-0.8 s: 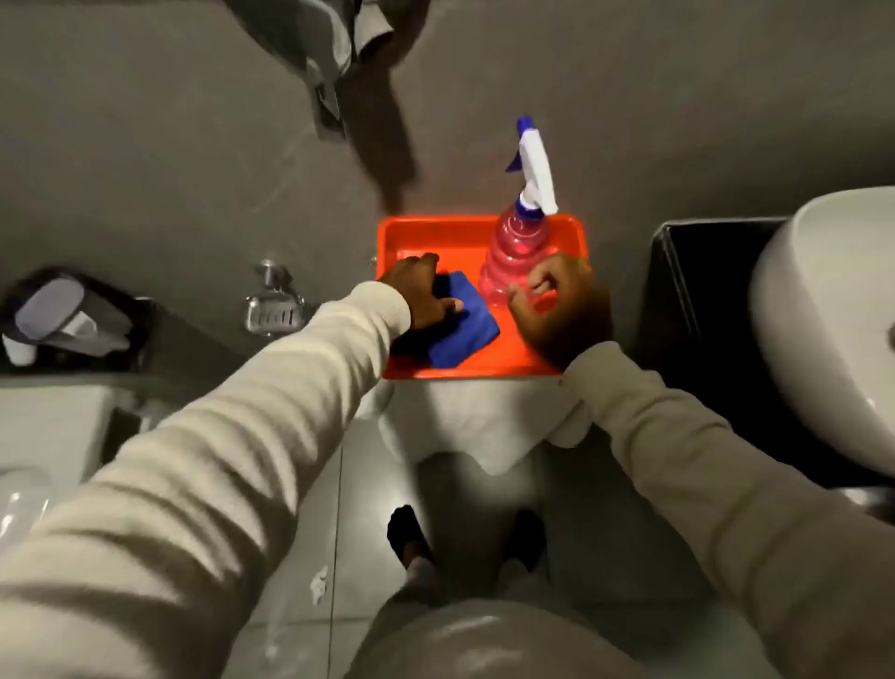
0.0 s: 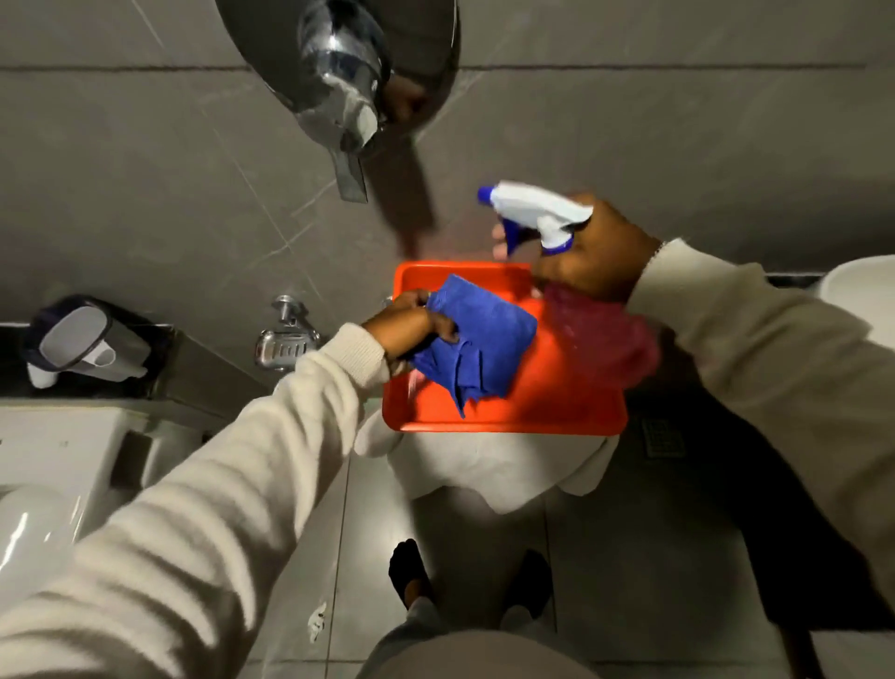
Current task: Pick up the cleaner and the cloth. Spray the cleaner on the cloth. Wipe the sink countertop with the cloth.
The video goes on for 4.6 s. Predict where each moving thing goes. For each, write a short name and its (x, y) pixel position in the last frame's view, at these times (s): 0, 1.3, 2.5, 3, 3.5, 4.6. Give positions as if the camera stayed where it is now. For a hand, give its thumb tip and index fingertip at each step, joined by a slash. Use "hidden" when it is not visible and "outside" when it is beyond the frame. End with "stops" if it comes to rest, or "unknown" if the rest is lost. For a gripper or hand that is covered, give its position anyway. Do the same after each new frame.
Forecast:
blue cloth: (475, 340) (478, 373) (453, 391) (787, 561) (840, 592) outside
pink spray bottle: (576, 297) (652, 392) (539, 295) (537, 303) stops
left hand: (452, 349)/(461, 323) (443, 391)/(467, 339) (413, 397)/(442, 357) (723, 530)/(772, 509) outside outside
right hand: (532, 275)/(486, 209) (554, 381)/(576, 360) (525, 291)/(554, 252) (790, 571)/(813, 551) (781, 565)/(785, 541) outside

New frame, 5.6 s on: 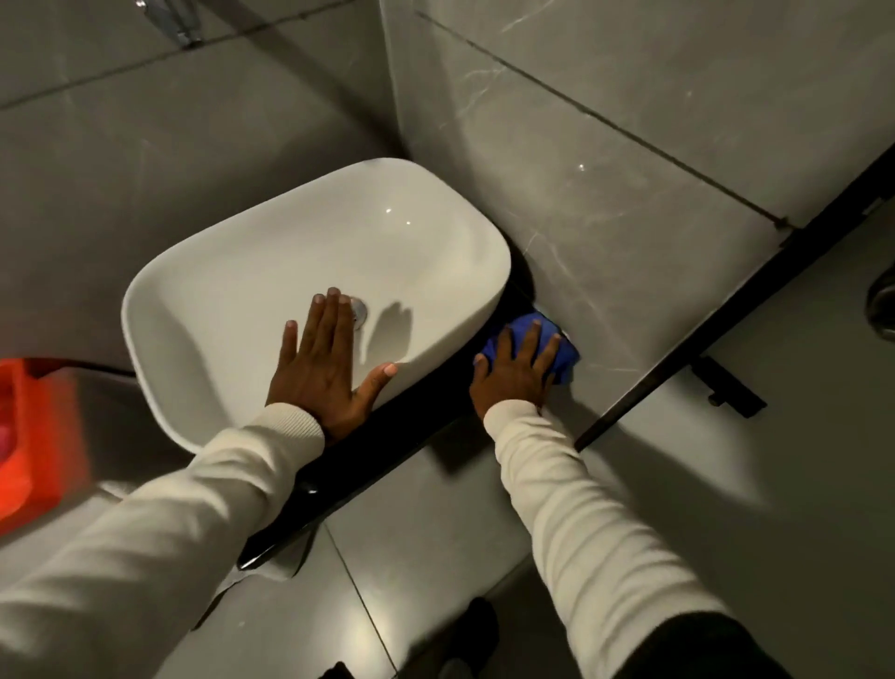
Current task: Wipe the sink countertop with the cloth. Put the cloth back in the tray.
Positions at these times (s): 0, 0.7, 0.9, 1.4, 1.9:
blue cloth: (530, 350) (282, 520) (285, 525) outside outside
left hand: (388, 365)/(340, 298) (215, 507)/(184, 482) (229, 549)/(242, 518) outside outside
right hand: (479, 360)/(505, 333) (298, 506)/(348, 481) (317, 512)/(349, 503) outside outside

